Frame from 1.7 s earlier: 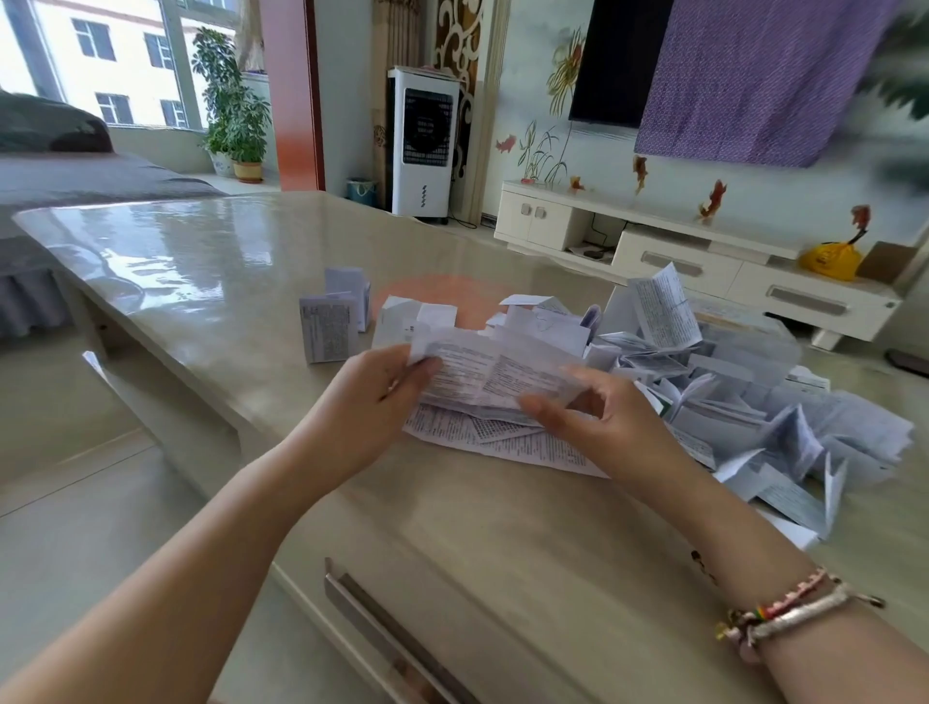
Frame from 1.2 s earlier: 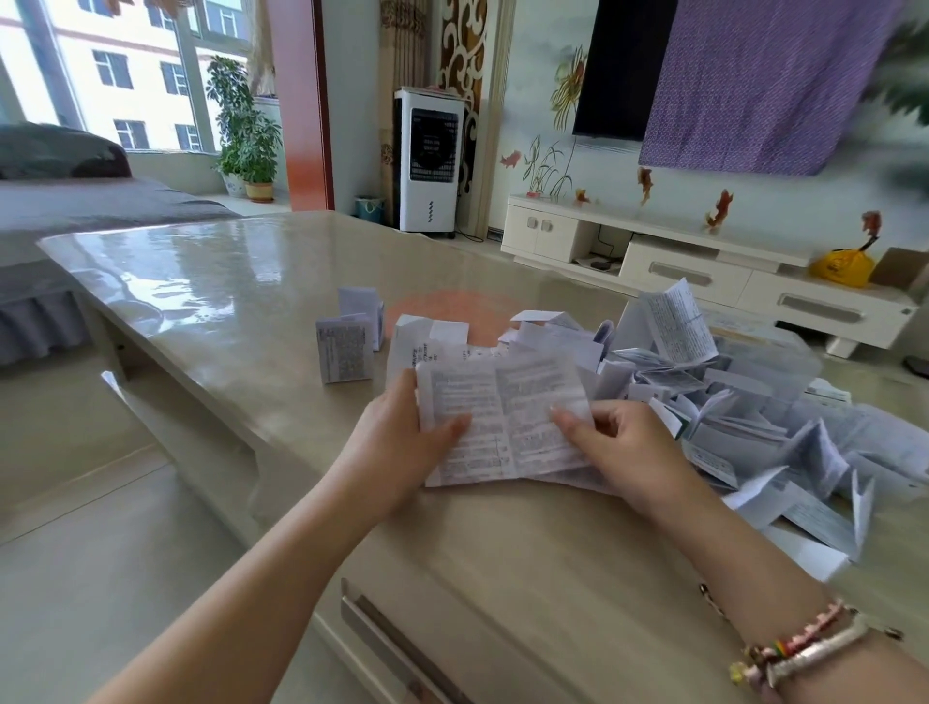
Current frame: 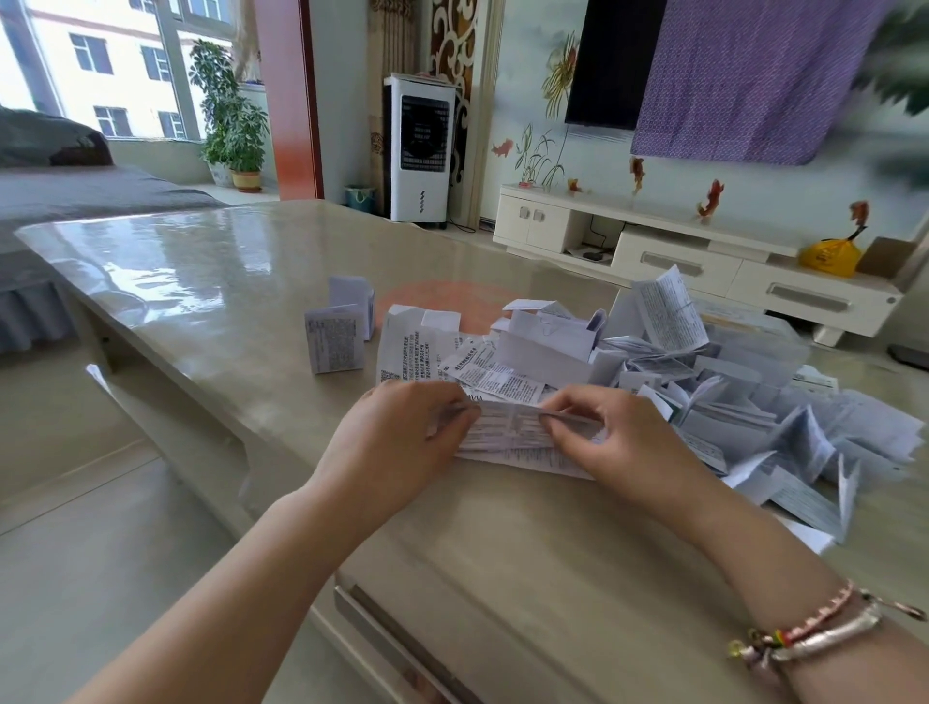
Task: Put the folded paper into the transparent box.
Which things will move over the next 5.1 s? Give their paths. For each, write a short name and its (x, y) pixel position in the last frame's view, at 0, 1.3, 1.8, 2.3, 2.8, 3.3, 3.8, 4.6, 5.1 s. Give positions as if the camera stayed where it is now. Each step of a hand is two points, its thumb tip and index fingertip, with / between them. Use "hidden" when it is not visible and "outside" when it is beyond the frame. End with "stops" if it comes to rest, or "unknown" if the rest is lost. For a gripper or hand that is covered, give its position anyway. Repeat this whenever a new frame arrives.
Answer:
white leaflet with fine print: (508, 427) (511, 449) (502, 454) (510, 497) (518, 519) (326, 333) (328, 336) (370, 342) (368, 341)
white leaflet with bold print and barcode: (414, 348) (414, 348) (414, 348) (414, 348) (414, 348) (414, 348) (402, 364) (518, 272) (478, 250)
left hand: (471, 407)/(466, 413) (517, 470)/(491, 431) (494, 442)/(451, 433) (450, 383)/(434, 387) (512, 491)/(473, 476) (326, 341)/(303, 354) (345, 351)/(315, 319) (400, 353)/(370, 303) (436, 354)/(384, 273)
right hand: (543, 418)/(540, 424) (519, 418)/(527, 388) (505, 455)/(523, 423) (521, 433)/(520, 417) (530, 451)/(533, 451) (451, 401)/(454, 383) (395, 398)/(408, 362) (538, 306)/(533, 284) (539, 302)/(535, 297)

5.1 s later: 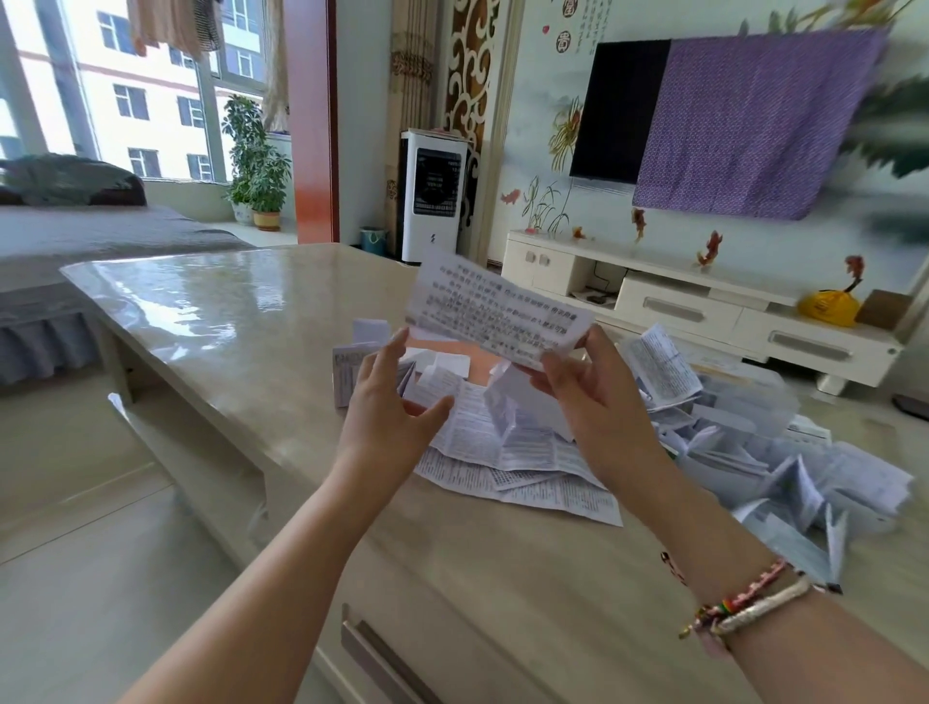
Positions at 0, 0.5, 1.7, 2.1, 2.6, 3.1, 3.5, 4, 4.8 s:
white leaflet with bold print and barcode: (493, 312) (524, 430) (525, 469) (528, 470) (522, 469) (523, 482) (519, 483) (531, 483) (508, 448)
left hand: (450, 397)/(406, 322) (464, 465)/(492, 448) (501, 480)/(508, 449) (524, 523)/(516, 465) (484, 465)/(464, 434) (490, 480)/(506, 472) (523, 501)/(508, 488) (514, 488)/(525, 484) (494, 453)/(491, 443)
right hand: (545, 354)/(542, 350) (568, 484)/(567, 447) (552, 479)/(580, 458) (557, 519)/(535, 474) (551, 467)/(569, 450) (538, 492)/(537, 460) (540, 506)/(531, 485) (563, 497)/(536, 481) (520, 508)/(523, 437)

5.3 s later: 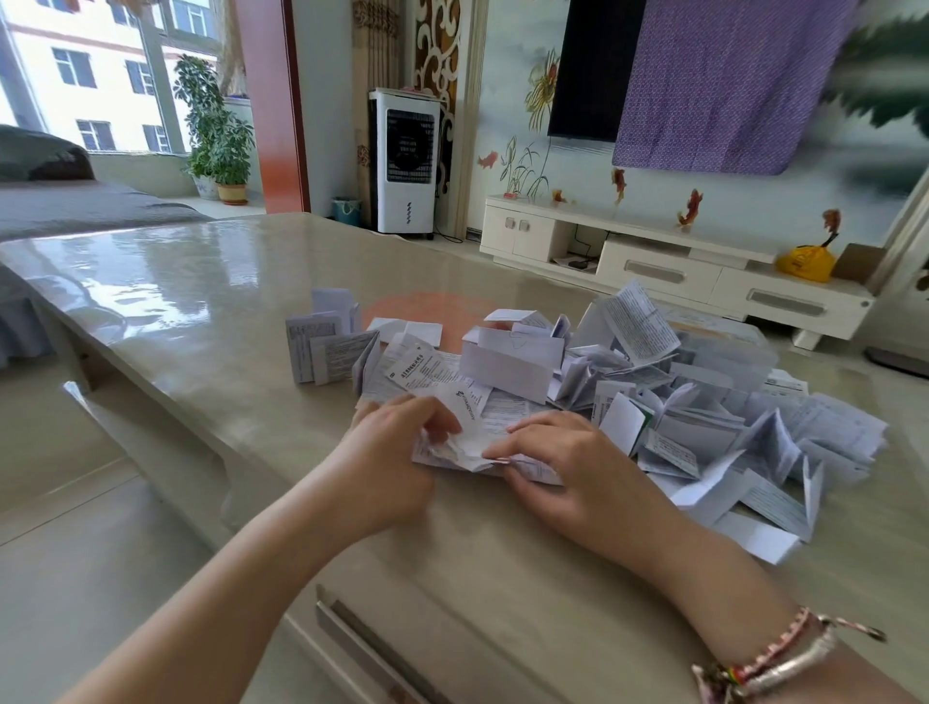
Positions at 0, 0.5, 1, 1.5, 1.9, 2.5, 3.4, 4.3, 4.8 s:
white leaflet with bold print and barcode: (467, 440) (467, 443) (481, 449) (472, 450) (477, 454) (448, 390) (324, 345) (368, 378) (368, 378)
small white leaflet with blank back: (430, 373) (430, 373) (430, 373) (430, 373) (430, 373) (430, 373) (384, 355) (471, 428) (476, 432)
left hand: (427, 462)/(458, 429) (456, 436)/(435, 409) (468, 441)/(459, 405) (450, 437)/(447, 406) (453, 449)/(445, 426) (428, 390)/(423, 404) (335, 360)/(299, 334) (453, 400)/(466, 389) (460, 426)/(449, 396)
right hand: (503, 468)/(487, 459) (480, 453)/(486, 391) (482, 453)/(491, 394) (486, 475)/(475, 441) (500, 488)/(474, 448) (510, 425)/(491, 387) (444, 373)/(437, 376) (509, 460)/(501, 452) (507, 426)/(532, 454)

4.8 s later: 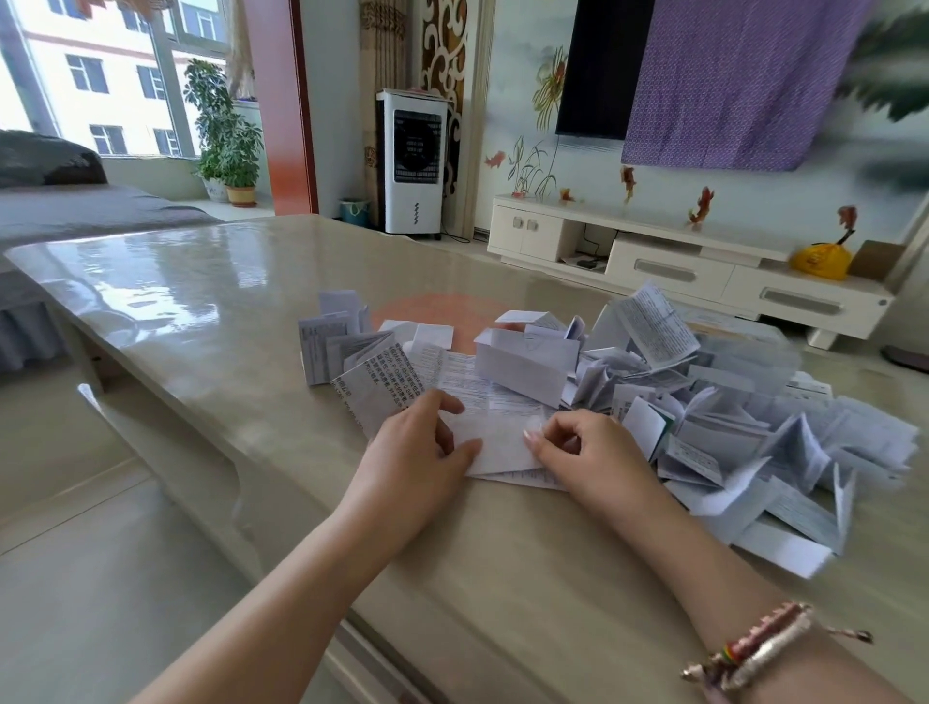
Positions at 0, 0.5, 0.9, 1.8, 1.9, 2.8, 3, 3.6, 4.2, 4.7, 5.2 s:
small white leaflet with blank back: (496, 441) (499, 444) (499, 457) (506, 465) (506, 465) (510, 466) (499, 467) (502, 475) (510, 456) (503, 472) (501, 465)
left hand: (475, 432)/(464, 401) (498, 438)/(482, 407) (509, 454)/(471, 443) (487, 431)/(459, 431) (489, 431)/(459, 426) (471, 454)/(479, 435) (461, 454)/(484, 440) (501, 487)/(490, 475) (490, 457)/(497, 443) (493, 480)/(476, 483) (487, 446)/(463, 467)
right hand: (523, 432)/(549, 461) (528, 429)/(553, 451) (526, 438)/(553, 459) (528, 428)/(546, 440) (526, 428)/(545, 436) (549, 463)/(546, 439) (519, 469)/(507, 441) (516, 487)/(492, 452) (549, 474)/(522, 457) (508, 476)/(507, 492) (506, 447)/(544, 470)

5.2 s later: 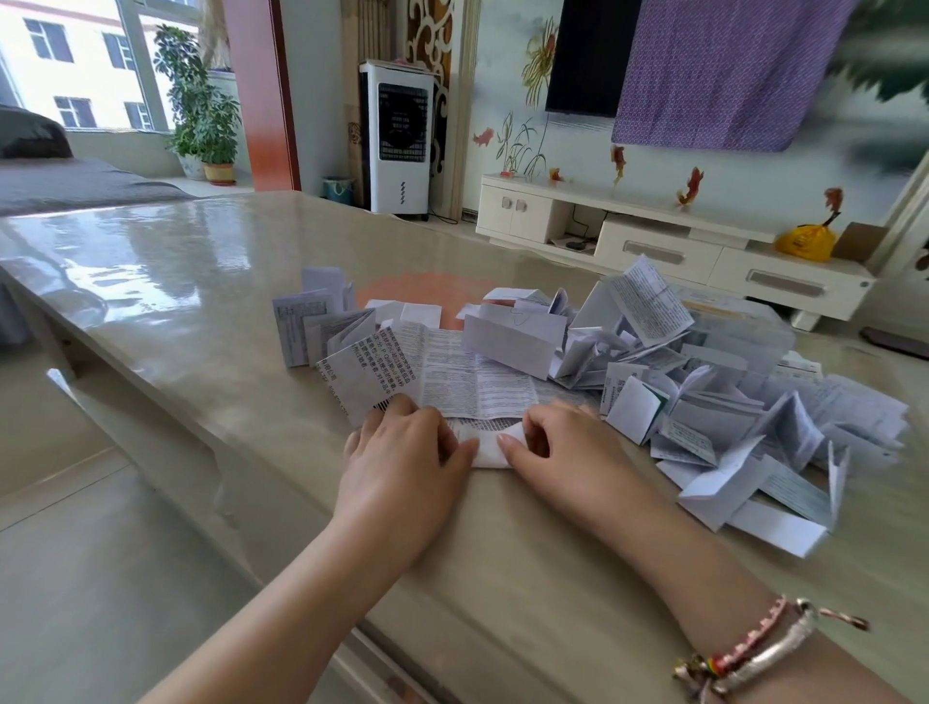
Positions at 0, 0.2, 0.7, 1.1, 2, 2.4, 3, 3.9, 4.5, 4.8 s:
white leaflet with bold print and barcode: (367, 372) (367, 372) (367, 372) (367, 372) (333, 325) (330, 336) stops
small white leaflet with blank back: (491, 447) (489, 447) (494, 444) (502, 448) (360, 370) (366, 374) (358, 372) stops
creased white leaflet with dense text: (469, 379) (469, 379) (469, 379) (469, 379) (403, 353) (435, 273) (482, 362) (507, 431) (505, 437) (502, 438)
left hand: (476, 427)/(451, 449) (473, 426)/(445, 435) (465, 425)/(442, 428) (516, 447)/(508, 424) (340, 353)/(349, 364) (351, 371)/(364, 367) (414, 395)/(388, 304) (459, 427)/(439, 400) (499, 464)/(491, 410) (501, 479)/(490, 411)
right hand: (496, 429)/(535, 451) (496, 426)/(535, 450) (494, 436)/(537, 405) (555, 430)/(555, 414) (453, 386)/(449, 384) (495, 305)/(492, 313) (562, 386)/(551, 377) (547, 429)/(569, 392) (545, 445)/(524, 413) (521, 475)/(517, 429)

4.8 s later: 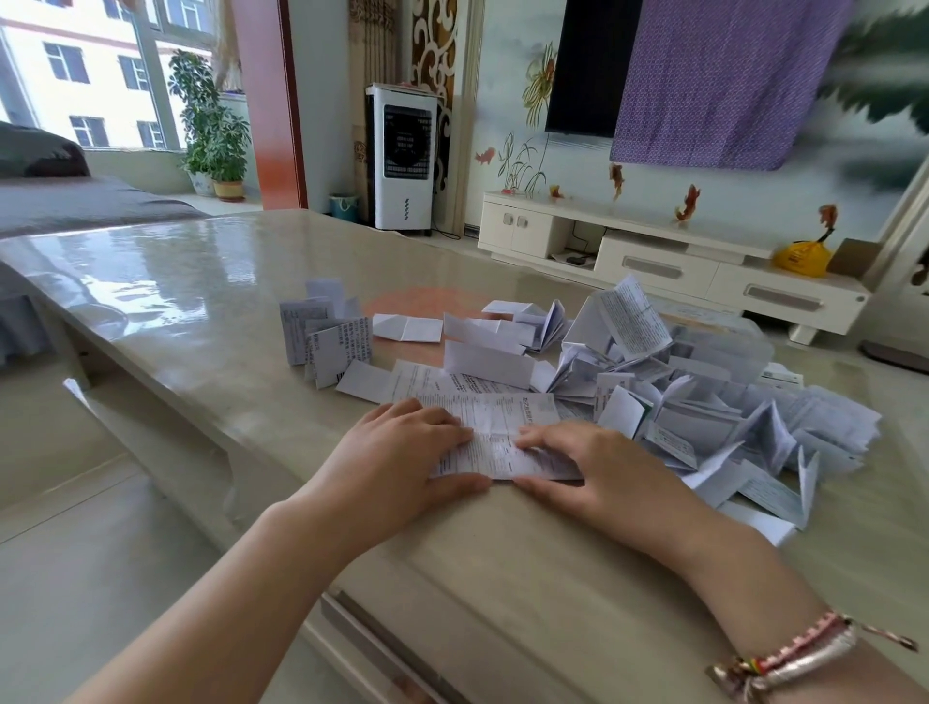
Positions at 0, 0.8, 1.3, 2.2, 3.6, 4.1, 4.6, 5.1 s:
creased white leaflet with dense text: (493, 437) (490, 436) (490, 439) (501, 441) (540, 476) (533, 478) (509, 424) (481, 428)
left hand: (494, 477)/(486, 417) (451, 409)/(421, 391) (453, 403)/(418, 393) (442, 405)/(414, 390) (527, 476)/(522, 438) (528, 496)/(511, 446) (478, 444)/(467, 459) (476, 435)/(456, 448)
right hand: (514, 475)/(511, 434) (526, 417)/(559, 439) (537, 410)/(556, 429) (551, 440)/(567, 409) (575, 493)/(529, 438) (541, 461)/(534, 434) (538, 388)/(519, 410) (480, 413)/(519, 447)

